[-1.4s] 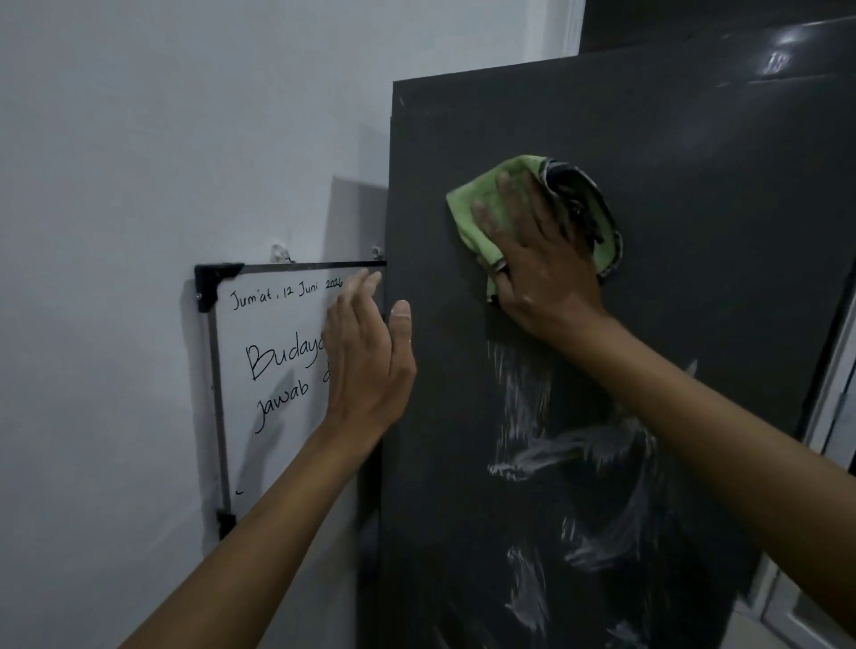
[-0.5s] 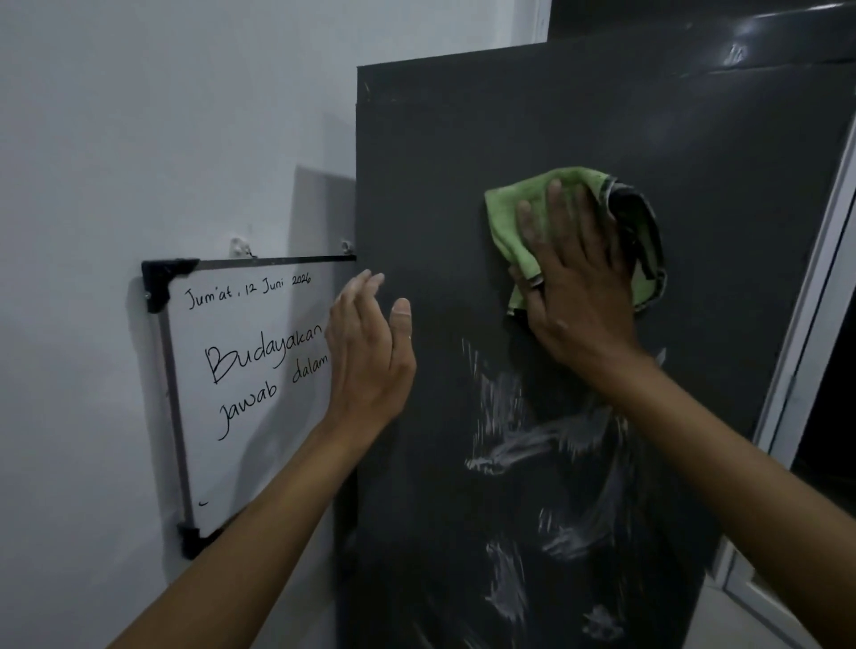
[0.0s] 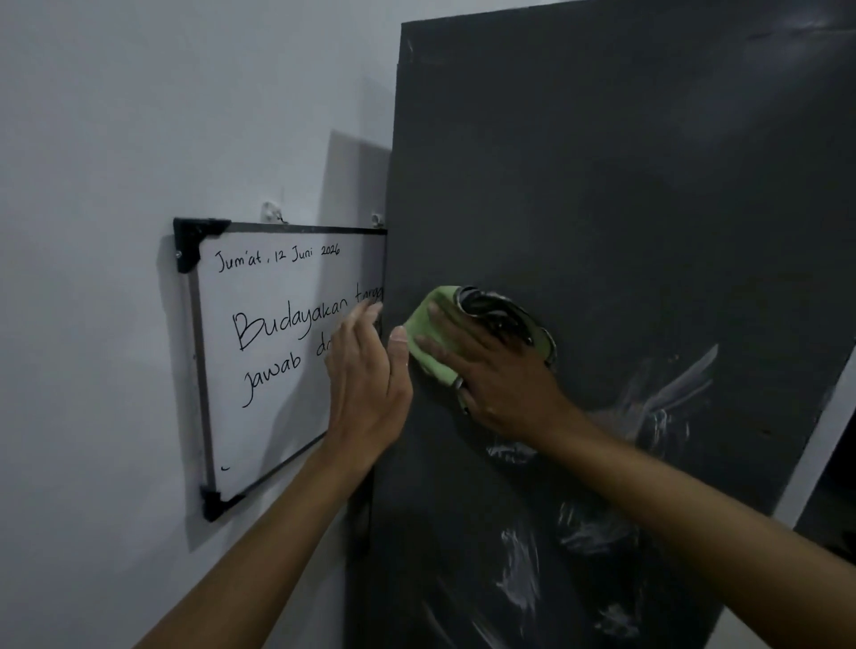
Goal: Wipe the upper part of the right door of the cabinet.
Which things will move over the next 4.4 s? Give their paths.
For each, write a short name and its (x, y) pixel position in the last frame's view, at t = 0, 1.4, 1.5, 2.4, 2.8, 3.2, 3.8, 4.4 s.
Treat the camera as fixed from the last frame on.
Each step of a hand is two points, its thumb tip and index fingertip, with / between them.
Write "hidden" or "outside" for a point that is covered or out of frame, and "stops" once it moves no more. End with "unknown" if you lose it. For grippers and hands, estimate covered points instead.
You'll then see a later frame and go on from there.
green microfiber cloth with dark trim: (476, 337) (534, 339) (607, 334) (564, 332) (718, 384) (711, 398) (722, 383) (721, 389)
left hand: (394, 330)/(379, 307) (407, 346)/(386, 312) (419, 342)/(398, 308) (473, 342)/(453, 307) (620, 367)/(590, 324) (638, 369)/(636, 324) (733, 377)/(700, 341) (722, 385)/(709, 338)
right hand: (463, 373)/(425, 326) (533, 380)/(504, 317) (594, 383)/(575, 309) (557, 374)/(544, 303) (637, 418)/(700, 346) (752, 409)/(756, 351) (764, 396)/(777, 392) (802, 395)/(843, 370)

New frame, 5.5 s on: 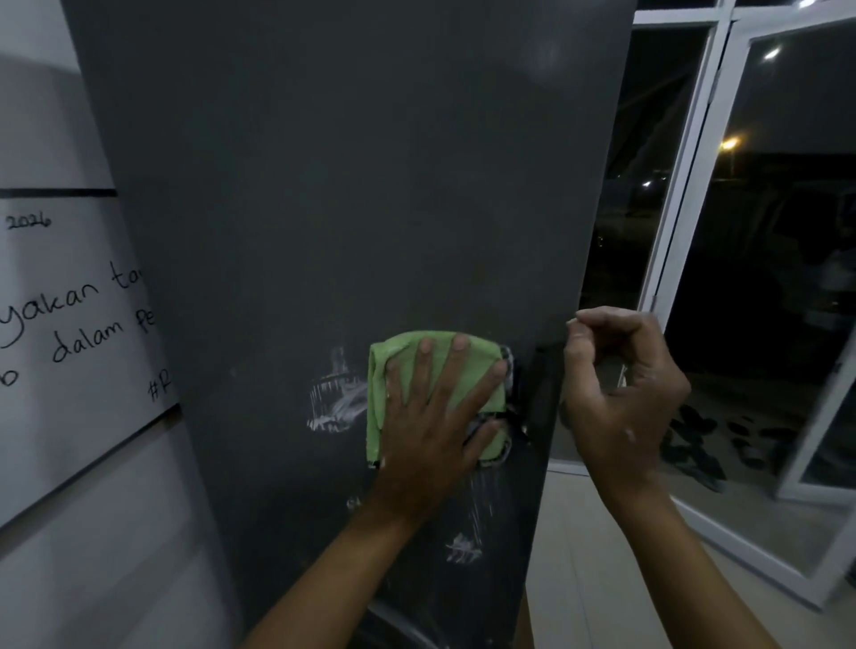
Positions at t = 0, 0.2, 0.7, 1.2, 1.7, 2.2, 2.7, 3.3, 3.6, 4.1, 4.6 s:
green microfiber cloth with dark trim: (440, 397) (437, 395) (450, 314) (428, 367) (402, 347) (425, 355) (440, 338) (374, 371) (322, 376) (392, 377) (339, 370)
left hand: (492, 411)/(489, 356) (481, 401)/(489, 351) (505, 320)/(497, 262) (464, 381)/(465, 331) (440, 354)/(440, 304) (470, 357)/(462, 305) (492, 350)/(483, 296) (408, 390)/(408, 343) (358, 389)/(342, 338) (438, 398)/(436, 350) (374, 387)/(366, 335)
right hand: (581, 328)/(582, 322) (603, 321)/(607, 314) (558, 326)/(560, 319) (552, 333)/(552, 329) (553, 357)/(553, 351) (542, 345)/(539, 336) (562, 365)/(557, 352) (514, 362)/(509, 352) (507, 373)/(499, 365) (516, 361)/(507, 355) (505, 368)/(499, 358)

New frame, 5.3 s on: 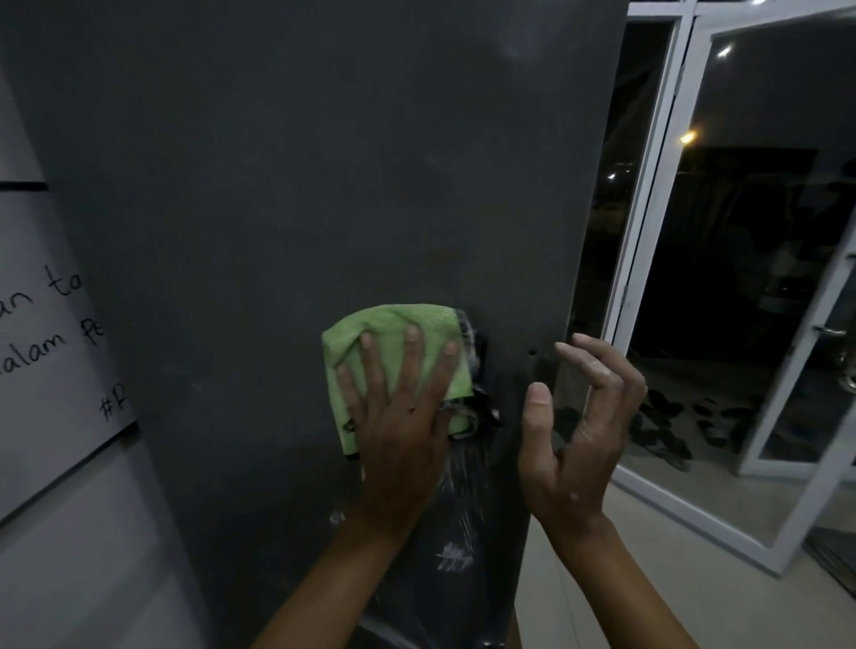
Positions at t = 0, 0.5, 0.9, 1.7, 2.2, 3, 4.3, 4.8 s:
green microfiber cloth with dark trim: (403, 375) (314, 387) (247, 399) (151, 300) (220, 463) (187, 423) (323, 474) (365, 492)
left hand: (447, 387)/(441, 337) (344, 410)/(348, 361) (288, 408)/(272, 361) (189, 318)/(163, 265) (259, 474)/(235, 432) (231, 431)/(201, 392) (356, 488)/(360, 444) (403, 516)/(407, 475)
right hand: (540, 382)/(561, 344) (469, 390)/(477, 355) (435, 396)/(444, 360) (393, 394)/(402, 365) (368, 447)/(378, 414) (370, 474)/(384, 443) (443, 493)/(457, 463) (468, 502)/(475, 473)

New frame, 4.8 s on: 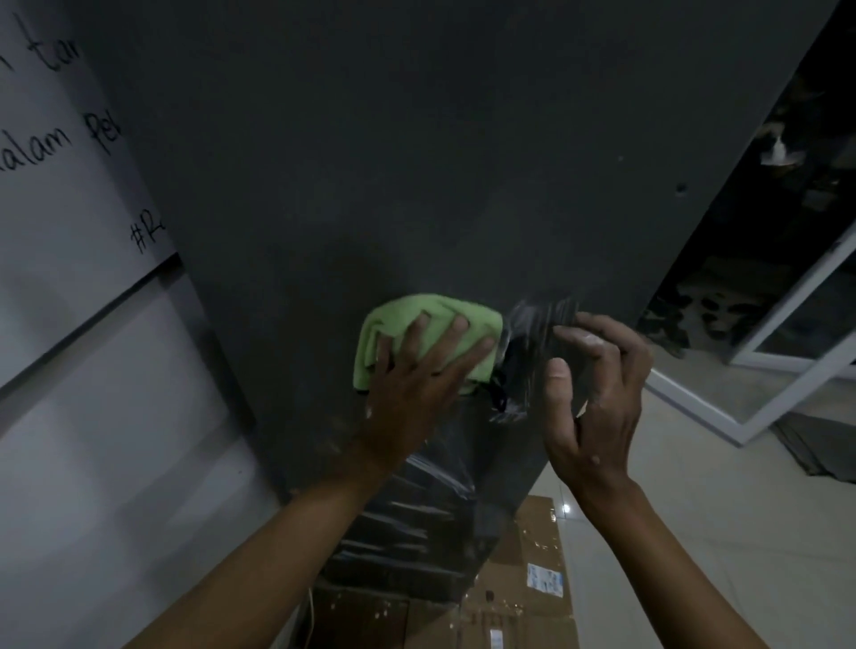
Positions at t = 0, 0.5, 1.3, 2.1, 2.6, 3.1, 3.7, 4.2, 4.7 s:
green microfiber cloth with dark trim: (431, 347) (466, 250) (527, 167) (560, 236) (542, 353) (463, 391) (475, 395) (504, 406) (464, 403)
left hand: (467, 371)/(479, 332) (513, 269)/(522, 211) (580, 191)/(590, 120) (608, 263)/(629, 201) (579, 379)/(607, 343) (490, 411)/(502, 371) (493, 414)/(509, 380) (527, 435)/(538, 392) (503, 409)/(490, 365)
right hand: (559, 359)/(564, 331) (615, 344)/(610, 318) (655, 342)/(637, 314) (646, 355)/(662, 321) (660, 373)/(656, 342) (665, 394)/(661, 361) (608, 401)/(619, 370) (588, 396)/(597, 366) (579, 419)/(594, 386)

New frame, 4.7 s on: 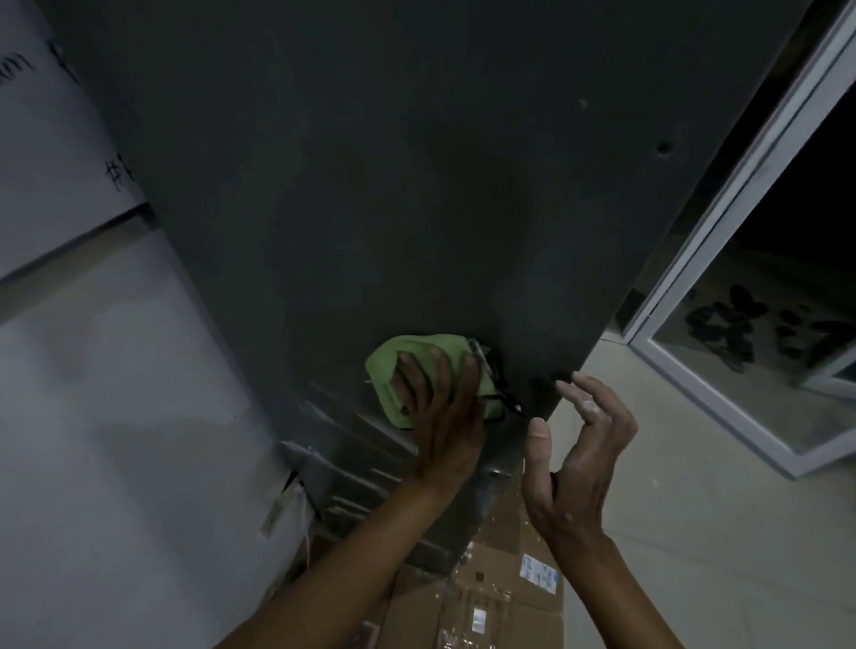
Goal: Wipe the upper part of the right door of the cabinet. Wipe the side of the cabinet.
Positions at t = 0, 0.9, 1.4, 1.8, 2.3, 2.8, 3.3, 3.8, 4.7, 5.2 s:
green microfiber cloth with dark trim: (431, 381) (286, 340) (453, 394) (451, 399) (407, 387) (269, 359) (255, 363) (261, 358) (282, 353) (288, 347)
left hand: (474, 394)/(463, 345) (317, 362)/(313, 320) (488, 437)/(504, 390) (466, 432)/(490, 388) (412, 408)/(423, 363) (281, 365)/(263, 327) (260, 368)/(260, 325) (248, 358)/(233, 325) (272, 331)/(254, 316) (202, 361)/(202, 339)
right hand: (539, 417)/(563, 383) (462, 405)/(485, 377) (522, 434)/(537, 402) (523, 442)/(540, 415) (505, 438)/(516, 408) (423, 439)/(436, 407) (296, 396)/(294, 398) (250, 404)/(281, 372) (259, 435)/(274, 395) (300, 374)/(262, 345)

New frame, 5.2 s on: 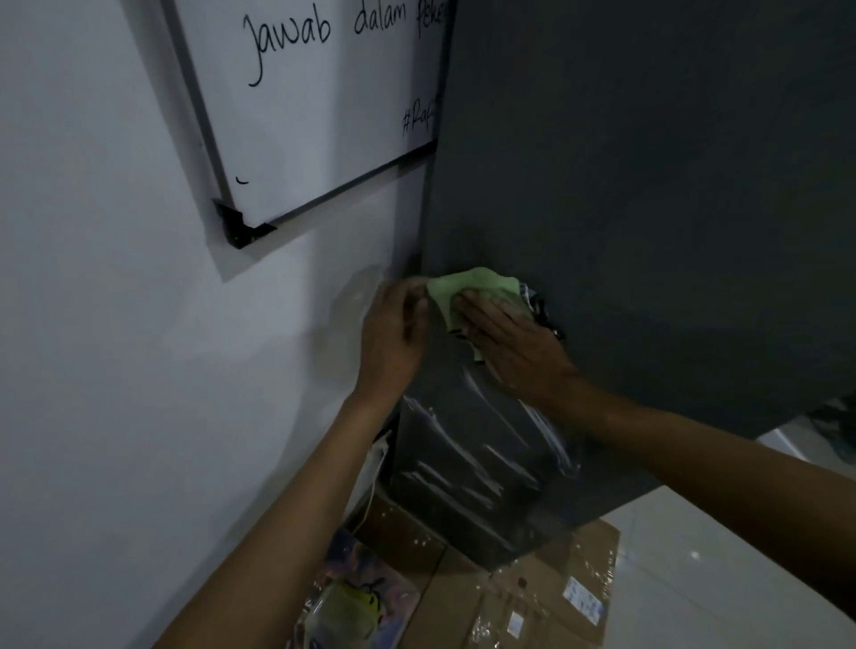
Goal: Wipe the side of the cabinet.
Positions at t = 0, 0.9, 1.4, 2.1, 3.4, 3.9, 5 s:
green microfiber cloth with dark trim: (487, 310) (484, 307) (491, 323) (481, 329) (459, 375) (448, 355) (538, 380)
left hand: (423, 304)/(426, 284) (428, 338)/(419, 303) (433, 343)/(429, 320) (394, 354)/(391, 332) (405, 382)/(398, 346) (395, 375)/(391, 342) (416, 397)/(415, 359)
right hand: (490, 338)/(465, 303) (469, 340)/(460, 296) (462, 351)/(458, 309) (442, 341)/(454, 305) (456, 388)/(435, 368) (441, 369)/(421, 347) (510, 378)/(520, 357)

